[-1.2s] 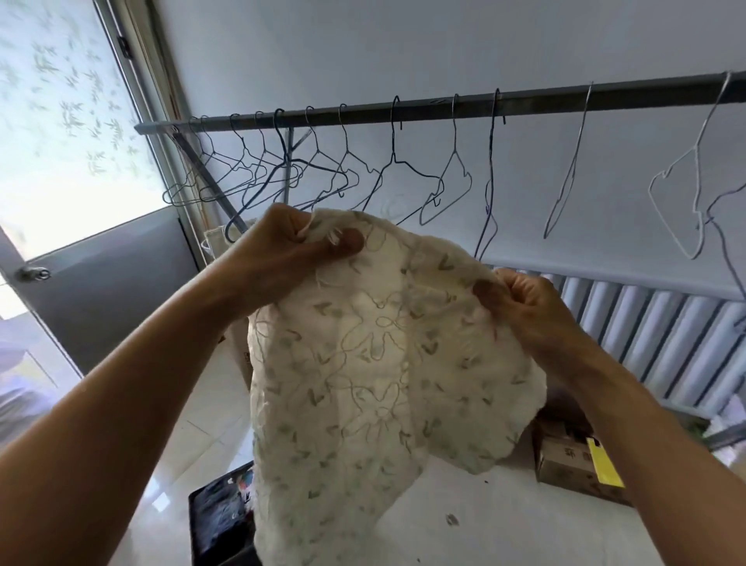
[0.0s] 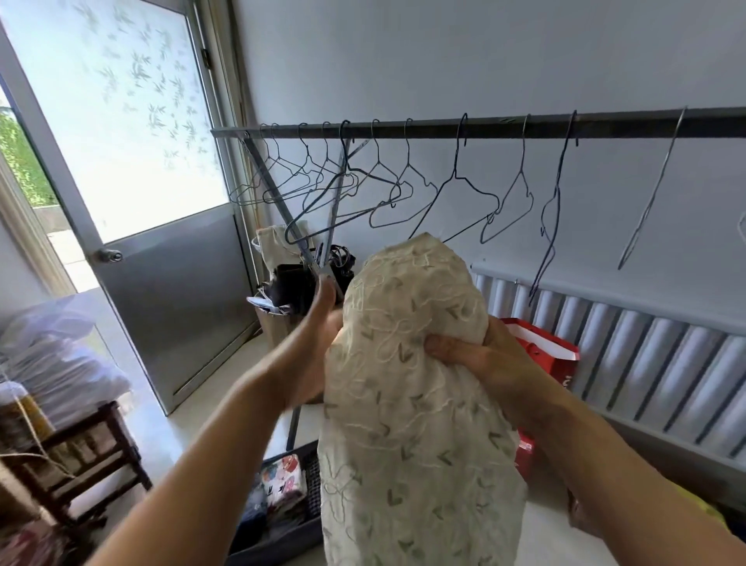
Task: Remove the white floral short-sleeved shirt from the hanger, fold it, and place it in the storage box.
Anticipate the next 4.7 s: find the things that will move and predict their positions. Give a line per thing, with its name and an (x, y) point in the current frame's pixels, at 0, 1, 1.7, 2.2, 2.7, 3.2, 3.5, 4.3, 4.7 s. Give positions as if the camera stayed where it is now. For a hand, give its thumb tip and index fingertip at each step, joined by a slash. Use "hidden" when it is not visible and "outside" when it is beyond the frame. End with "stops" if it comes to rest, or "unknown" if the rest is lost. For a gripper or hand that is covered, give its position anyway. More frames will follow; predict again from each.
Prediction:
white floral short-sleeved shirt: (414, 408) (392, 446) (367, 434) (359, 416) (373, 415) (367, 361) (337, 342) (288, 383) (226, 385)
left hand: (346, 282)/(391, 309) (399, 349)/(382, 288) (340, 413)/(348, 375) (327, 362)/(328, 356) (333, 335)/(337, 333) (320, 352)/(321, 361) (298, 341)/(347, 345) (271, 370)/(273, 364) (212, 363)/(232, 361)
right hand: (423, 339)/(418, 320) (384, 386)/(393, 292) (363, 335)/(359, 335) (431, 296)/(385, 325) (390, 359)/(378, 348) (369, 312)/(368, 320) (349, 336)/(345, 330) (310, 384)/(333, 366) (240, 332)/(244, 353)

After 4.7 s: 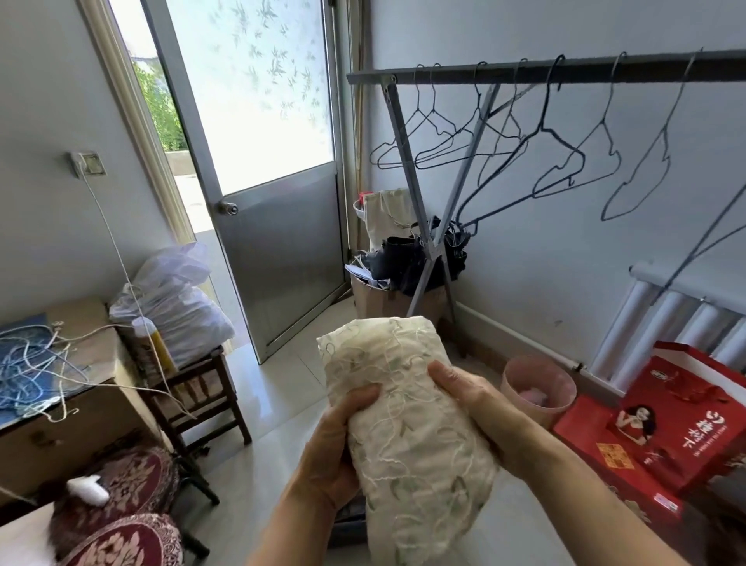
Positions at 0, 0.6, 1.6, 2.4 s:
white floral short-sleeved shirt: (406, 426) (365, 342) (359, 405) (362, 453)
left hand: (398, 400)/(411, 392) (347, 317)/(361, 322) (353, 400)/(348, 402) (359, 451)/(339, 452)
right hand: (428, 357)/(412, 373) (376, 322)/(374, 331) (363, 397)/(366, 399) (369, 448)/(369, 444)

